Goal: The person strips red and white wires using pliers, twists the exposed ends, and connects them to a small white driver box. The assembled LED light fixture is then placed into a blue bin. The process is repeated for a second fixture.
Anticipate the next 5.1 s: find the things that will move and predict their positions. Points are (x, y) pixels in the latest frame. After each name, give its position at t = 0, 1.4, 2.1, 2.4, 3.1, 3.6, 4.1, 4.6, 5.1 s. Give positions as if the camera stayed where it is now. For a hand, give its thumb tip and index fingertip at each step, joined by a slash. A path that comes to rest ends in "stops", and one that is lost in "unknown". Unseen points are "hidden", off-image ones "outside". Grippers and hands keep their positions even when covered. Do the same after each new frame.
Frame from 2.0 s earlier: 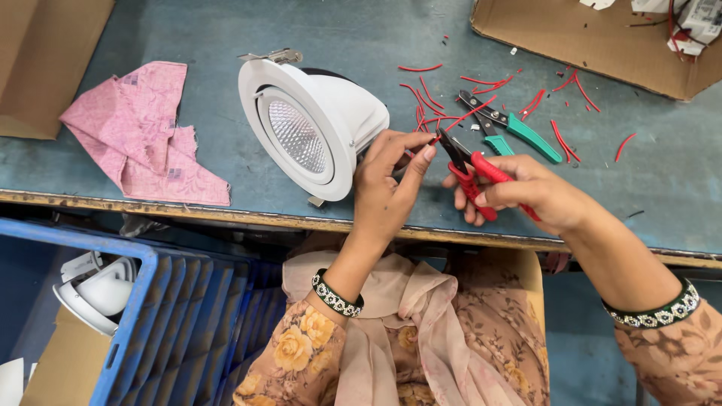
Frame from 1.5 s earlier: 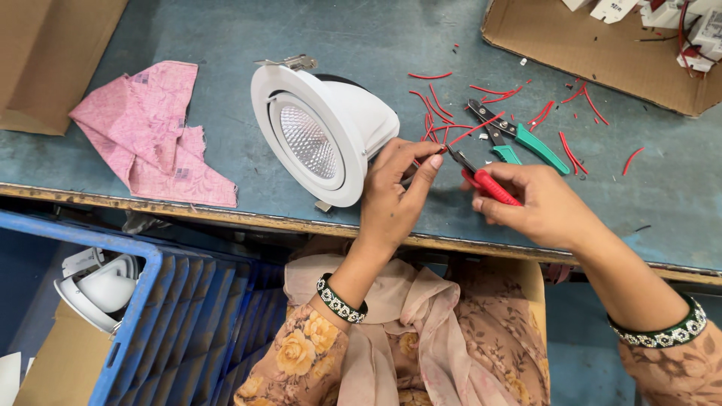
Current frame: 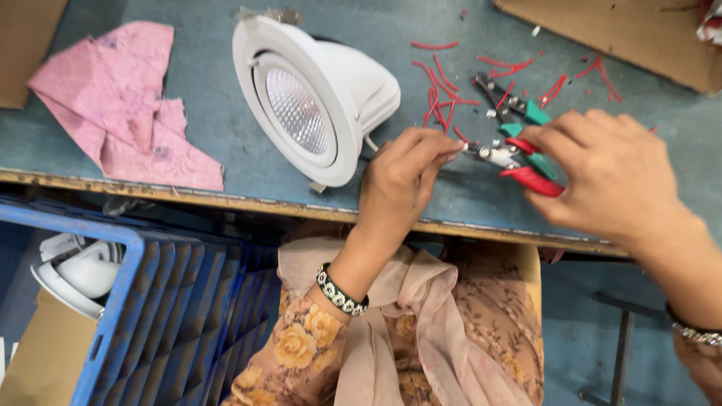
white LED downlight with cable: (311, 99) (320, 106) (317, 110) (319, 111) (324, 113) (320, 115) (312, 105) (308, 87) (312, 90)
red-handled cutting pliers: (516, 164) (514, 161) (511, 160) (502, 156) (509, 158) (517, 121) (495, 154) (497, 158) (485, 172)
left hand: (444, 154)/(454, 143) (447, 163)/(454, 149) (454, 166)/(455, 150) (449, 158)/(451, 141) (446, 152)/(455, 142) (444, 157)/(456, 145) (446, 180)/(460, 168) (441, 173)/(443, 147) (440, 173)/(447, 155)
right hand: (531, 184)/(533, 140) (534, 177)/(537, 145) (533, 180)/(531, 140) (529, 166)/(536, 139) (522, 169)/(516, 138) (492, 139)/(488, 125) (475, 176)/(464, 159) (458, 182)/(468, 152) (443, 184)/(461, 164)

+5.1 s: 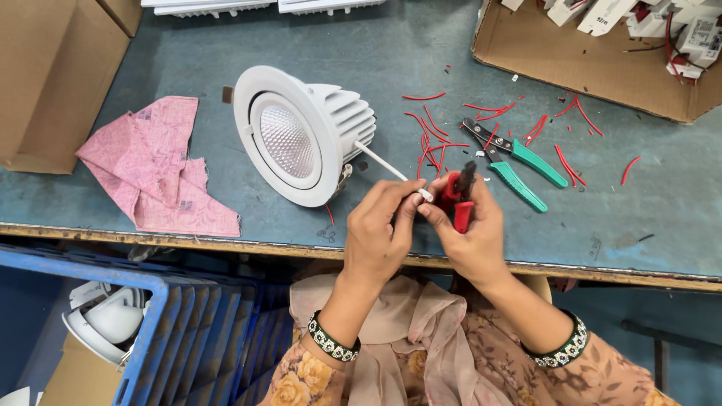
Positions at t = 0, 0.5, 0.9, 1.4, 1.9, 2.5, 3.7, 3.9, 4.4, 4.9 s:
white LED downlight with cable: (300, 133) (297, 133) (299, 135) (303, 131) (302, 127) (303, 115) (300, 120) (299, 120) (303, 128) (301, 133)
red-handled cutting pliers: (460, 194) (462, 179) (459, 180) (459, 170) (464, 161) (451, 199) (456, 204) (459, 202) (463, 209) (468, 221)
left hand: (415, 196)/(420, 180) (423, 210)/(424, 193) (416, 197)/(420, 184) (421, 203)/(422, 184) (419, 195)/(420, 188) (401, 185)/(408, 176) (403, 187)/(411, 183) (404, 188)/(411, 184) (407, 193)/(415, 191) (405, 195)/(416, 195)
right hand: (424, 207)/(439, 189) (433, 204)/(444, 176) (425, 204)/(436, 178) (427, 192)/(439, 174) (432, 191)/(443, 171) (458, 215)/(453, 173) (462, 209)/(457, 187) (464, 215)/(456, 192) (464, 225)/(457, 196) (466, 240)/(462, 226)

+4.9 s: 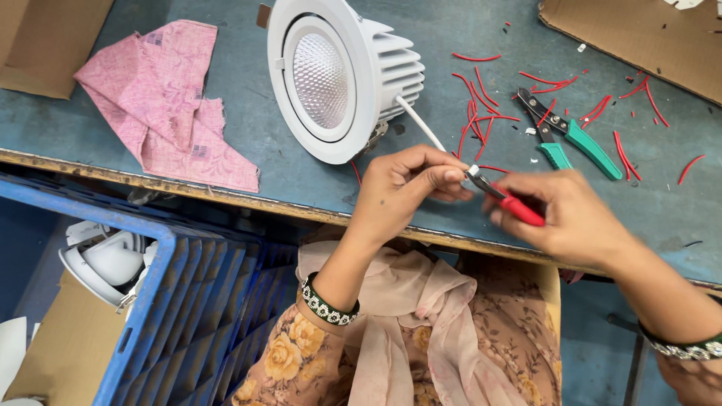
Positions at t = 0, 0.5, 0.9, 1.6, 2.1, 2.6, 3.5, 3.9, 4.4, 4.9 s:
white LED downlight with cable: (338, 81) (343, 72) (340, 58) (351, 56) (362, 62) (340, 56) (410, 80) (371, 92) (358, 105) (364, 102)
red-handled cutting pliers: (511, 202) (522, 191) (590, 155) (647, 132) stops
left hand: (451, 167)/(462, 168) (446, 161)/(461, 158) (456, 174)/(458, 141) (449, 169)/(437, 142) (425, 164)/(397, 125) (408, 152)/(390, 123) (522, 179)/(535, 175) (521, 176)/(526, 168) (527, 184)/(525, 172) (507, 173)/(511, 162)
right hand: (505, 223)/(501, 207) (506, 200)/(521, 166) (561, 165)/(596, 129) (498, 271)/(499, 262) (491, 233)/(501, 216) (488, 238)/(496, 222) (568, 196)/(564, 175) (533, 179)/(532, 170) (539, 169)/(535, 168) (530, 168)/(525, 170)

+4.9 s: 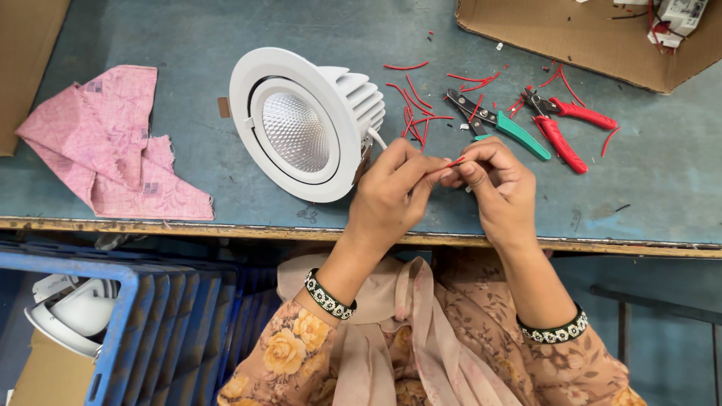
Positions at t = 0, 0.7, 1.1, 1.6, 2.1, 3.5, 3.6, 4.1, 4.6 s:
red-handled cutting pliers: (561, 121) (561, 121) (554, 113) (558, 121) (572, 130) stops
green-handled wire stripper: (492, 124) (492, 124) (492, 124) (492, 124) (492, 124) (492, 124) (495, 129) (622, 98) (545, 112)
left hand: (441, 171)/(442, 161) (444, 170)/(440, 163) (444, 169)/(440, 161) (448, 165)/(439, 159) (447, 168)/(441, 161) (445, 173)/(442, 163) (448, 173)/(442, 164) (441, 172)/(431, 162) (428, 163)/(419, 160)
right hand: (463, 163)/(461, 166) (549, 123)/(575, 109) (523, 142)/(566, 105) (535, 138)/(568, 110) (459, 269)/(463, 245) (503, 168)/(527, 112) (487, 154)/(501, 110) (599, 103)/(604, 110) (522, 148)/(519, 105)

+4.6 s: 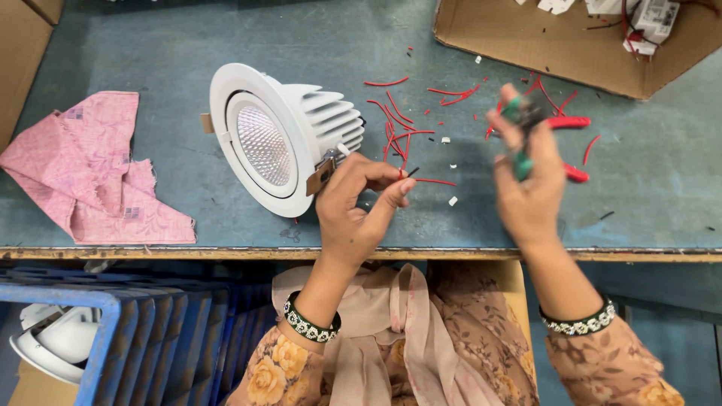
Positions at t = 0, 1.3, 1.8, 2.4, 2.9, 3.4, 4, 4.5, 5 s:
white LED downlight with cable: (281, 138) (286, 133) (284, 136) (312, 143) (314, 140) (302, 136) (306, 133) stops
green-handled wire stripper: (523, 126) (455, 183) (457, 189) (477, 217) (462, 213) (534, 177) (503, 205) (489, 218) (487, 216)
left hand: (407, 181)/(397, 177) (403, 181)/(397, 171) (404, 177)/(394, 172) (436, 170)/(419, 173) (426, 158)/(418, 158) (439, 191)/(432, 171) (441, 203)/(433, 196) (441, 196)/(436, 190) (436, 197)/(432, 192)
right hand: (503, 162)/(496, 120) (440, 198)/(454, 181) (440, 196)/(471, 199) (462, 226)/(460, 242) (468, 223)/(444, 240) (526, 180)/(502, 183) (499, 220)/(492, 198) (489, 242)/(482, 213) (480, 235)/(484, 214)

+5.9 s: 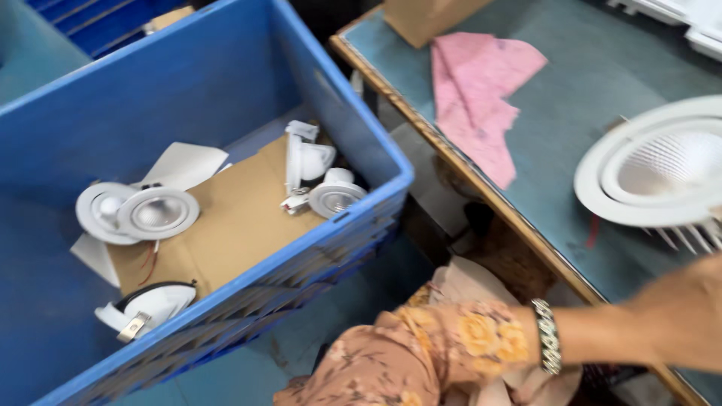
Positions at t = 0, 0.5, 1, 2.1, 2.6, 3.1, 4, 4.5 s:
white LED downlight with cable: hidden hidden outside outside (720, 213) outside (685, 201) (694, 198)
right hand: (618, 312)/(643, 313) (654, 307)/(658, 305) outside outside outside outside unknown

